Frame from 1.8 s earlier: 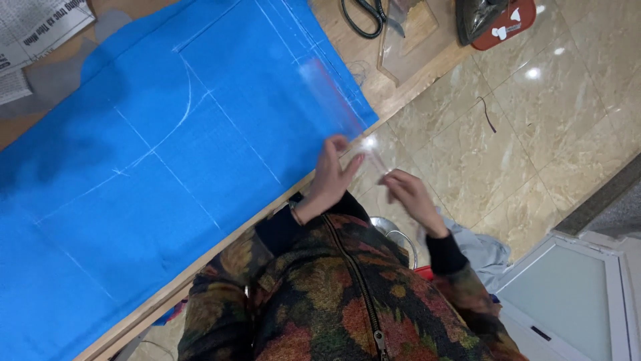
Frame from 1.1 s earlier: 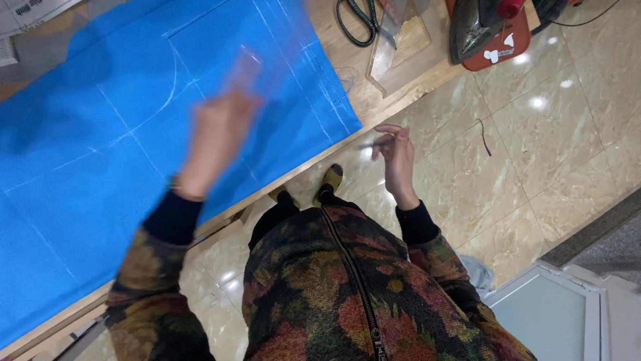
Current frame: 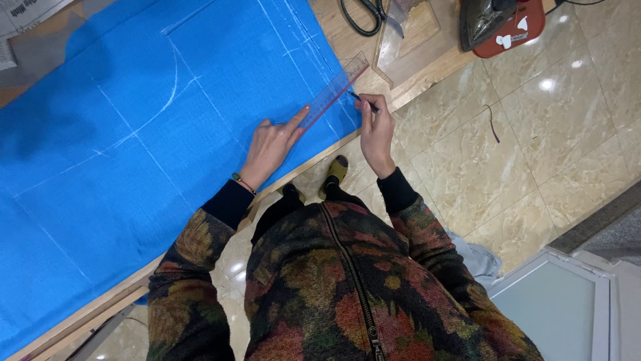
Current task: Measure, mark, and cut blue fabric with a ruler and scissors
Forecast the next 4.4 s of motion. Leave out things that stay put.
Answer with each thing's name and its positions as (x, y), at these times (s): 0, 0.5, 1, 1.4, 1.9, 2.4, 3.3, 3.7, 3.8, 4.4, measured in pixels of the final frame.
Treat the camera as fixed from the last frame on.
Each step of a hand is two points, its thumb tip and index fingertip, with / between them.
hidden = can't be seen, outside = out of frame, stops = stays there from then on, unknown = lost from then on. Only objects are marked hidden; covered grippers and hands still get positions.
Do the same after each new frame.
clear ruler with red markings: (298, 122) (300, 124) (301, 124) (300, 124) (259, 137) (314, 76) (339, 108) stops
black pen: (364, 101) (361, 104) (348, 117) (352, 110) (411, 99) (375, 151) (384, 166) (384, 166) (392, 159) (378, 103)
left hand: (301, 130)/(308, 109) (300, 129)/(308, 108) (301, 128)/(308, 108) (301, 128)/(309, 108) (280, 74)/(279, 40) (274, 36)/(270, 30) (336, 103)/(324, 83) (337, 102)/(324, 81) (337, 103)/(324, 82) (350, 117)/(328, 85)
right hand: (367, 100)/(359, 98) (361, 104)/(355, 100) (349, 115)/(342, 115) (352, 108)/(346, 111) (427, 98)/(409, 91) (359, 151)/(364, 129) (374, 163)/(369, 157) (375, 162)/(370, 158) (384, 153)/(379, 146) (396, 97)/(373, 98)

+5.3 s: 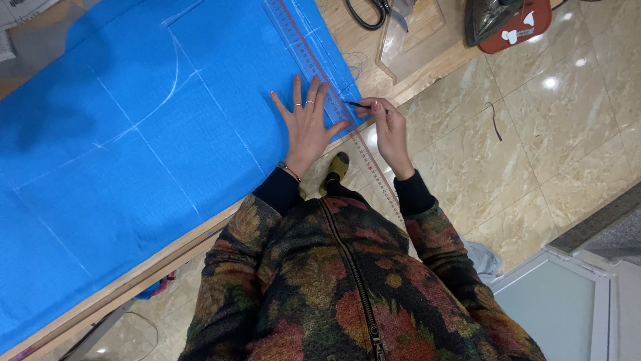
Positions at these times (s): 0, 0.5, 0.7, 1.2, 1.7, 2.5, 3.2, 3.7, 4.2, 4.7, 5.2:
clear ruler with red markings: (340, 115) (343, 120) (344, 121) (344, 121) (343, 118) outside (411, 31) stops
black pen: (365, 106) (366, 119) (377, 134) (357, 106) (399, 143) (421, 20) (383, 47) (355, 83) stops
left hand: (351, 119)/(325, 84) (345, 121)/(325, 89) (345, 120)/(325, 89) (343, 122)/(324, 90) (345, 119)/(326, 91) (335, 138)/(334, 130) (341, 144)/(336, 125) stops
right hand: (377, 101)/(359, 100) (370, 116)/(358, 115) (379, 126)/(368, 130) (363, 102)/(349, 101) (396, 143)/(385, 143) (406, 25)/outside (402, 27)/(375, 35) (351, 74)/(354, 82) stops

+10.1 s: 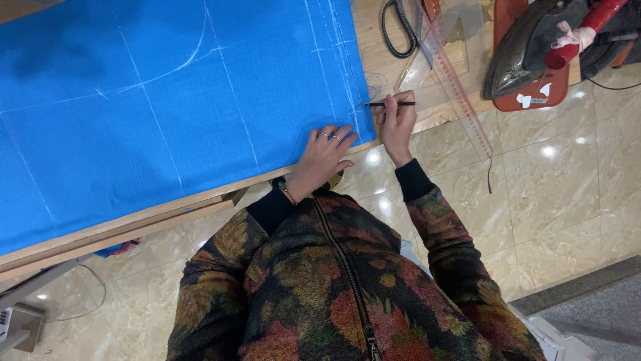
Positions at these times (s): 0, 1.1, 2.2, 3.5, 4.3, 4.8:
black pen: (390, 104) (446, 140) (510, 83) (312, 173) (346, 147) hidden
left hand: (351, 164)/(355, 136) (365, 166)/(369, 151) (374, 168)/(376, 156) (282, 149)/(290, 147) (308, 138)/(315, 141) (324, 126)/(332, 116)
right hand: (392, 95)/(389, 103) (448, 138)/(440, 129) (502, 85)/(507, 81) (318, 175)/(308, 168) (337, 146)/(323, 143) (521, 45)/(519, 37)

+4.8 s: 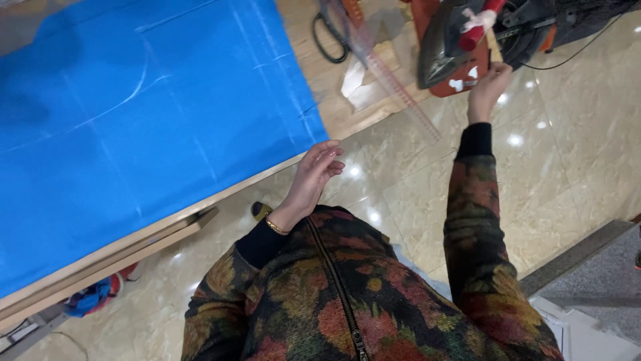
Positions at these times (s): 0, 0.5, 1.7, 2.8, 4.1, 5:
clear ruler with red markings: (379, 68) (379, 68) (382, 3) (392, 117) stops
large black tailor's scissors: (333, 30) (333, 30) (333, 30) outside (351, 51) (348, 237)
left hand: (332, 152)/(338, 143) (339, 140)/(344, 134) (303, 146)/(310, 141) (291, 147)/(298, 140) (304, 150)/(311, 146) (301, 192)/(308, 167)
right hand: (497, 70)/(494, 63) (474, 73)/(482, 66) (390, 52)/(398, 33) outside (345, 67)/(343, 61) (364, 246)/(342, 226)

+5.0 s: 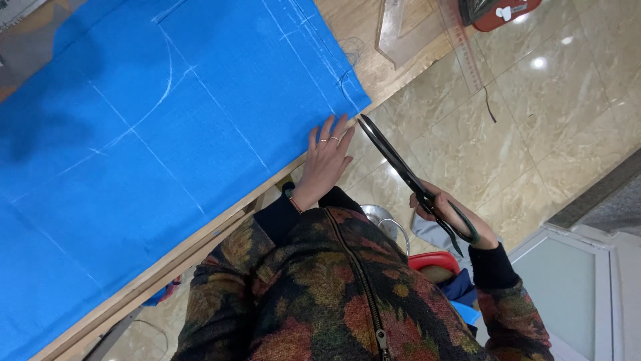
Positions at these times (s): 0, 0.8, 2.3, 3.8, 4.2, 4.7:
large black tailor's scissors: (419, 189) (395, 171) (395, 172) (384, 173) stops
right hand: (436, 193)/(401, 180) (396, 182)/(387, 160) (396, 176)/(385, 161) (386, 174)/(374, 164) (384, 176)/(372, 166) (382, 174)/(373, 160)

